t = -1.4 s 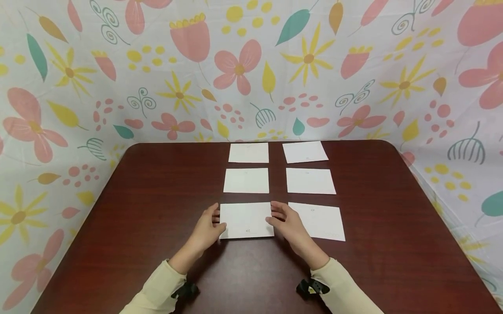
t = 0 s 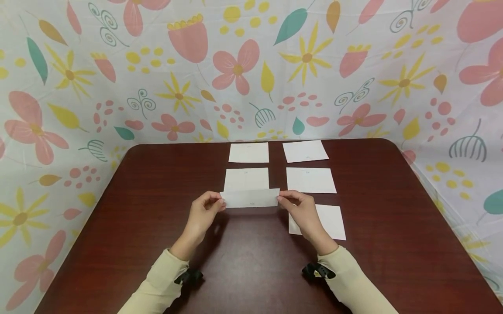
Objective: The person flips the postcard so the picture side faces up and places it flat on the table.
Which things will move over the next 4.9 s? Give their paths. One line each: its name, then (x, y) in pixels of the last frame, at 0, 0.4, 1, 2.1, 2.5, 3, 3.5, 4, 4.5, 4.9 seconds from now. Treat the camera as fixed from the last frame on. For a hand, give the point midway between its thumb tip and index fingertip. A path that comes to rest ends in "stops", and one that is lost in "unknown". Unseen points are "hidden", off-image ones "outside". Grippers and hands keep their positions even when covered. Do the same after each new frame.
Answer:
teal postcard with white text and white back: (250, 198) (250, 198) (249, 207) (246, 214) stops
left hand: (232, 201) (230, 197) (231, 203) (235, 209) (235, 209) (235, 210) (245, 202) (278, 201) (296, 215) (298, 216)
right hand: (286, 197) (285, 196) (282, 200) (276, 211) (275, 211) (275, 212) (292, 199) (327, 195) (343, 210) (340, 213)

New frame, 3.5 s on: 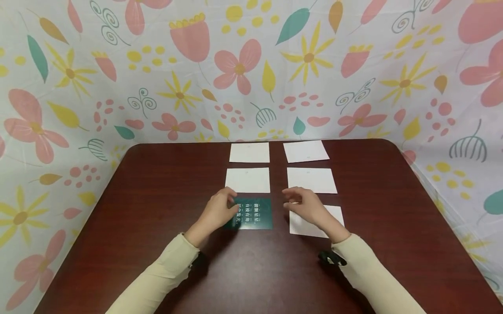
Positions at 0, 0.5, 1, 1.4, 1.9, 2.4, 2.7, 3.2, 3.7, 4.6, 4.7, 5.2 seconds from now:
pale pink postcard with red text and white back: (317, 222) (317, 222) (317, 222) (314, 221) (313, 217) (310, 209) (309, 207) (311, 201) (309, 202) (311, 209) (311, 209) (311, 213)
left hand: (246, 202) (280, 200) (297, 215) (299, 216) (295, 212) (290, 204) (291, 203) (292, 201) (291, 200) (293, 207) (293, 209) (295, 215)
right hand: (293, 198) (328, 195) (344, 210) (341, 213) (343, 208) (343, 203) (344, 200) (347, 197) (345, 195) (342, 203) (342, 204) (343, 210)

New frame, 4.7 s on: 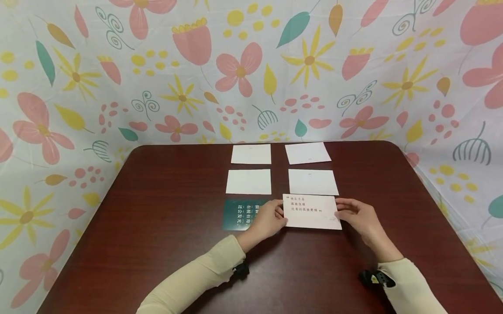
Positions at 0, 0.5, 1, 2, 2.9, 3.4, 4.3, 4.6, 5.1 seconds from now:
white postcard with lines of dark text: (248, 181) (248, 181) (248, 181) (248, 181) (248, 181) (248, 182) (250, 173) stops
left hand: (293, 211) (295, 217) (294, 222) (279, 194) (236, 173) (236, 175) (235, 172) (235, 170) (236, 166)
right hand: (343, 207) (344, 212) (343, 212) (327, 194) (284, 175) (276, 177) (282, 168) (282, 166) (283, 164)

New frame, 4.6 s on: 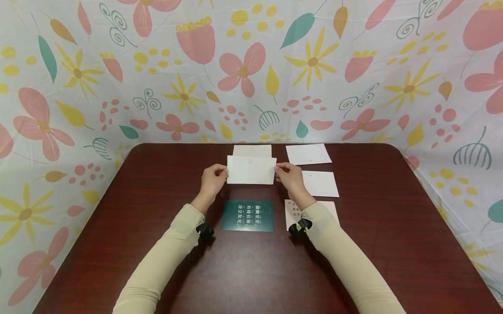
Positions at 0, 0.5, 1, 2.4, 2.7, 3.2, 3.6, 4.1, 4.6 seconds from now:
white postcard with lines of dark text: (251, 170) (252, 170) (250, 174) (250, 181) stops
left hand: (236, 170) (237, 166) (237, 173) (238, 180) (238, 181) (238, 182) (237, 172) (236, 155) (240, 153)
right hand: (284, 166) (284, 165) (280, 170) (276, 180) (276, 180) (276, 180) (279, 170) (281, 156) (277, 155)

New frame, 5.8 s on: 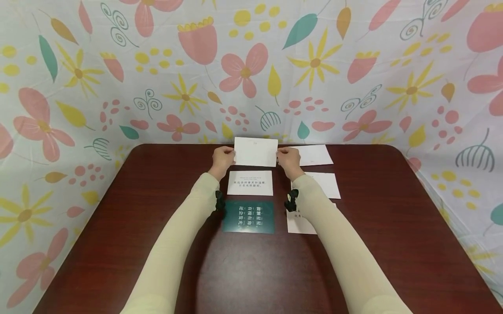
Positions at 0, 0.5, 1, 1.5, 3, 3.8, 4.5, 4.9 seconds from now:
left hand: (243, 151) (243, 148) (242, 148) (244, 151) (241, 159) (243, 157) (259, 156) (282, 165)
right hand: (285, 151) (285, 149) (286, 150) (284, 152) (278, 161) (278, 156) (290, 154) (309, 156)

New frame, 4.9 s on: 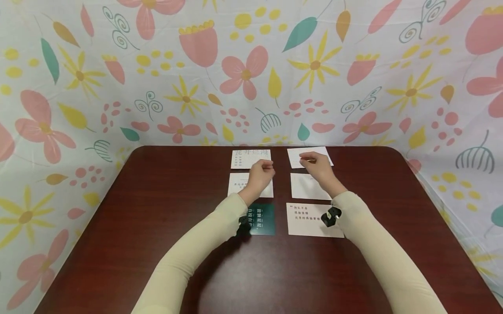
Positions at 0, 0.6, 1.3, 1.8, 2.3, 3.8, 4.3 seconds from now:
left hand: (282, 166) (297, 180) (300, 185) (295, 181) (292, 179) stops
right hand: (309, 158) (340, 168) (343, 183) (340, 181) (341, 175) stops

